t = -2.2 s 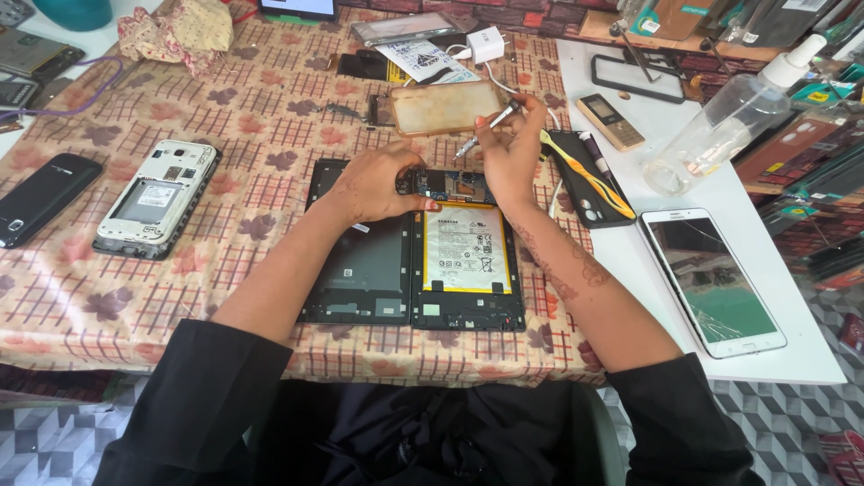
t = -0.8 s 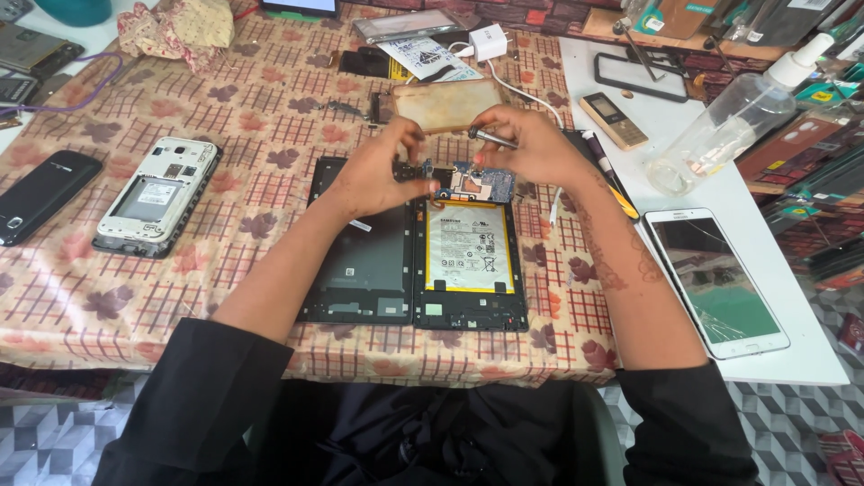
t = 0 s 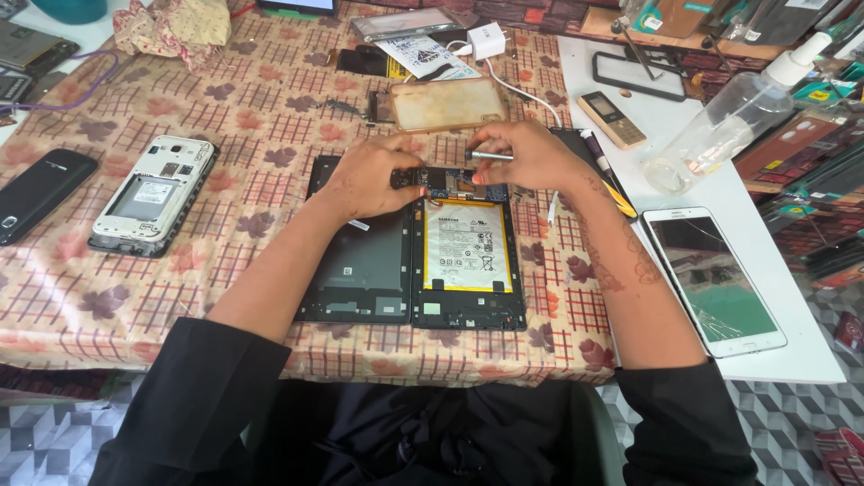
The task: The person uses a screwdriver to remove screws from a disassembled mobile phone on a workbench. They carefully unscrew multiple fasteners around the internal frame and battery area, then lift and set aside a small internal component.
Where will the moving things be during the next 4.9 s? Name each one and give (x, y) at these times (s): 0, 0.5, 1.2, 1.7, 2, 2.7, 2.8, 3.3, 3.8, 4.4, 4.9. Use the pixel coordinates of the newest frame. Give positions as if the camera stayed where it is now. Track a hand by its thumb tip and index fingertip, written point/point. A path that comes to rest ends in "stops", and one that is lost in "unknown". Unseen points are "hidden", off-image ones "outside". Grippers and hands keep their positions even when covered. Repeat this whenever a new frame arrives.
silver precision screwdriver: (493, 157) (485, 147) (463, 167) (472, 165) (527, 117) (503, 133) (465, 161) (547, 123) (546, 130) (475, 175) (466, 146)
blue circuit board: (462, 184) (459, 182) (448, 182) (445, 177) (523, 152) (547, 198) stops
tablet frame with yellow-edged battery: (466, 248) (466, 248) (466, 248) (466, 248) (466, 248) (466, 248) (466, 248) (466, 248) (466, 248) (468, 247) (464, 201)
small black part with flex cable: hidden hidden hidden hidden hidden (428, 158) (428, 162) (531, 148) (536, 163) stops
left hand: (421, 196)/(419, 167) (420, 195)/(420, 155) (418, 194)/(413, 179) (423, 189)/(423, 163) (409, 152)/(414, 149) (416, 155)/(415, 140) (422, 153)/(422, 144) (435, 249)/(450, 179) (436, 204)/(432, 200) (442, 194)/(438, 190) (442, 214)/(432, 172)
right hand: (476, 184)/(472, 150) (465, 179)/(465, 141) (462, 203)/(461, 181) (460, 182)/(466, 171) (526, 131)/(526, 114) (482, 160)/(485, 136) (450, 181)/(449, 148) (538, 141)/(542, 124) (529, 155)/(537, 138) (466, 198)/(462, 178) (462, 157)/(468, 132)

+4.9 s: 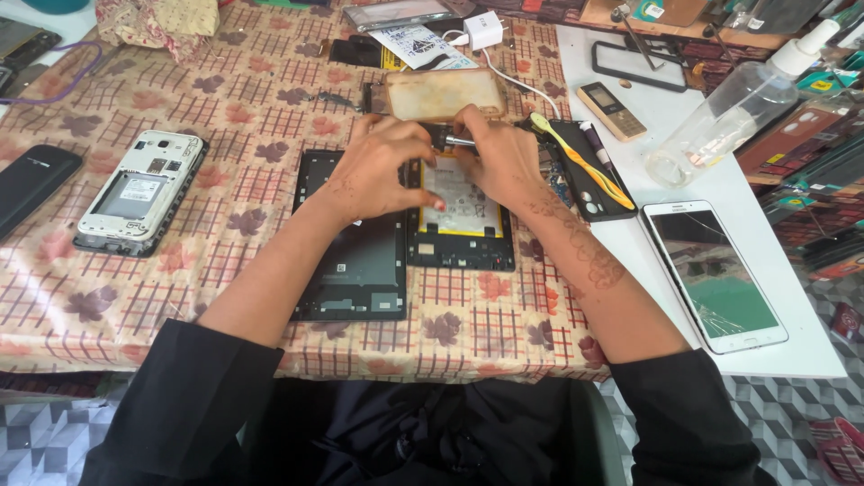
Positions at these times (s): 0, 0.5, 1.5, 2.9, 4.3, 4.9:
silver precision screwdriver: (460, 142) (512, 86) (487, 109) (436, 184) (431, 189) (427, 185)
black tablet panel: (351, 239) (345, 236) (350, 211) stops
left hand: (436, 211)/(426, 168) (378, 234)/(371, 154) (390, 205)/(389, 156) (393, 204)/(391, 162) (386, 227)/(383, 154) (396, 234)/(424, 188)
right hand: (457, 153)/(462, 127) (502, 84)/(507, 84) (470, 130)/(506, 67) (424, 212)/(450, 143) (424, 208)/(442, 150) (427, 205)/(442, 141)

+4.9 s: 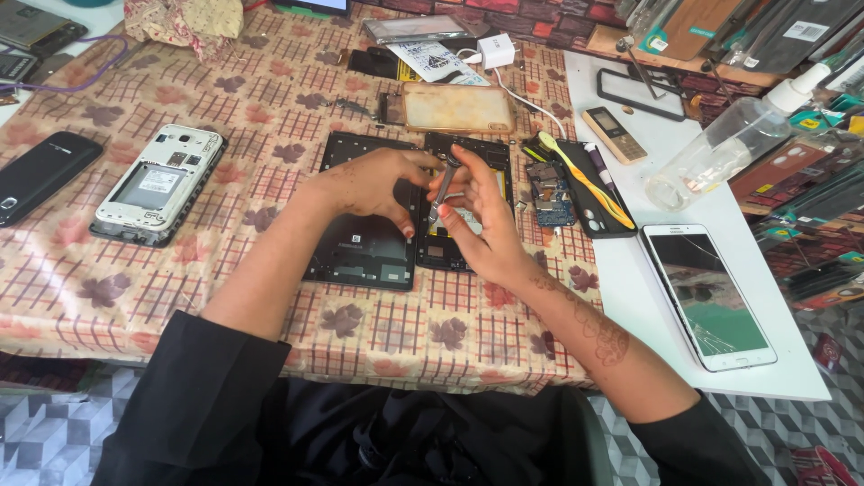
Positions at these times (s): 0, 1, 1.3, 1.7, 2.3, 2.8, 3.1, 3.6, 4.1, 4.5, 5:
silver precision screwdriver: (441, 192) (449, 194) (445, 198) (449, 196) (455, 198) (478, 193) (474, 195) stops
left hand: (407, 239)/(436, 195) (414, 252)/(425, 221) (413, 252)/(427, 224) (414, 252)/(426, 223) (416, 243)/(427, 224) (422, 235)/(425, 227) (421, 234)/(426, 229) (420, 233)/(423, 231) (417, 236)/(420, 230) (418, 236)/(425, 231) (428, 233)/(435, 221)
right hand: (440, 212)/(459, 150) (436, 211)/(462, 154) (439, 217)/(453, 166) (442, 218)/(460, 164) (452, 209)/(473, 153) (474, 204)/(511, 149) (471, 209)/(503, 156) (465, 208)/(491, 152) stops

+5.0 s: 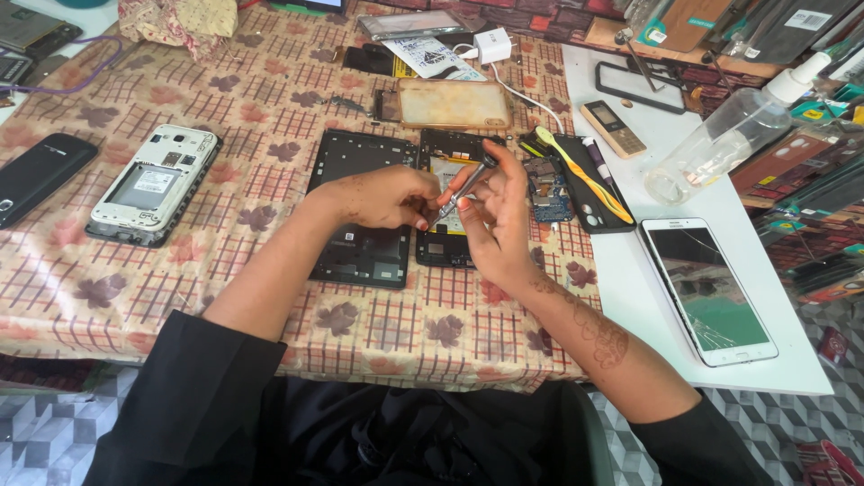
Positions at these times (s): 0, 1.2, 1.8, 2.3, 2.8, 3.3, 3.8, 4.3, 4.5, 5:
silver precision screwdriver: (463, 189) (440, 194) (440, 199) (453, 195) (456, 203) (445, 210) stops
left hand: (424, 229)/(431, 217) (408, 232)/(414, 214) (416, 234)/(422, 220) (418, 236)/(427, 223) (420, 238)/(422, 229) (406, 175)/(410, 163) (396, 195)/(393, 194) (395, 219)/(389, 208) stops
right hand: (458, 200)/(486, 144) (437, 209)/(452, 158) (441, 211)/(450, 160) (451, 207)/(472, 152) (455, 215)/(482, 160) (446, 221)/(460, 174) (447, 220)/(461, 174) (446, 219)/(460, 171) (446, 214)/(463, 162) (432, 229)/(448, 179)

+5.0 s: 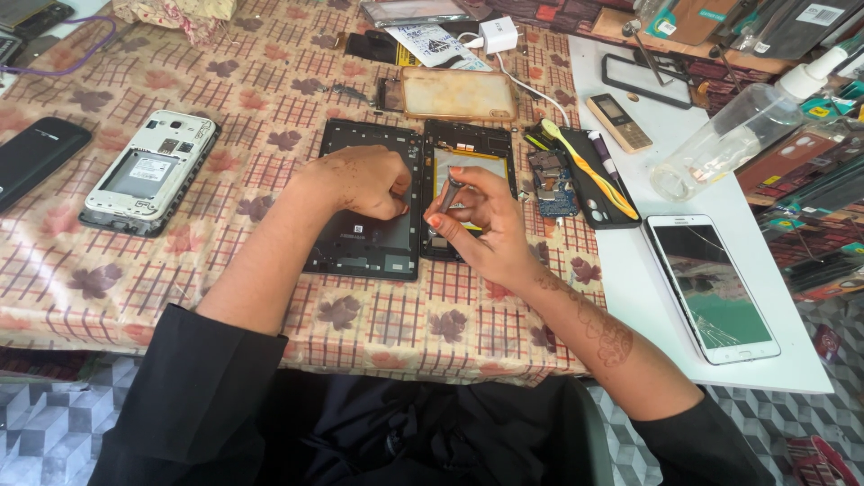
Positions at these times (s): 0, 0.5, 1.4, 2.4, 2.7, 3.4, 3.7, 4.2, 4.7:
left hand: (398, 212)/(392, 202) (397, 213)/(388, 203) (400, 212)/(391, 201) (413, 237)/(424, 228) (413, 242)/(424, 232) (417, 254)/(422, 235) stops

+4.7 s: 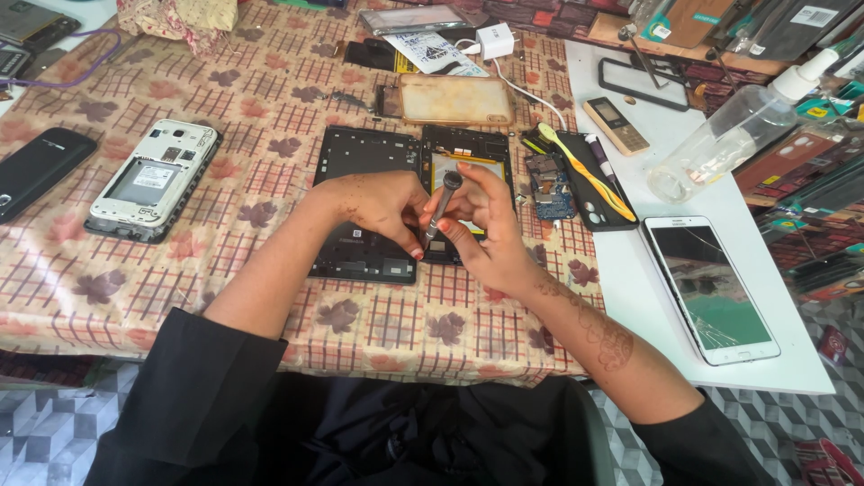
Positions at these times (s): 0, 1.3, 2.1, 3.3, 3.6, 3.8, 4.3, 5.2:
silver precision screwdriver: (440, 208) (466, 196) (474, 189) (447, 201) (445, 204) (439, 210) (440, 211) (450, 206)
left hand: (413, 257)/(417, 241) (422, 255)/(426, 245) (419, 252)/(421, 246) (411, 237)/(420, 225) (411, 238)/(421, 222) (410, 239)/(421, 224) (414, 247)/(421, 233) (419, 254)/(424, 242)
right hand: (440, 225)/(461, 165) (466, 208)/(493, 160) (472, 202)/(508, 150) (451, 214)/(467, 164) (446, 218)/(461, 168) (436, 228)/(451, 175) (442, 225)/(452, 169) (453, 216)/(471, 163)

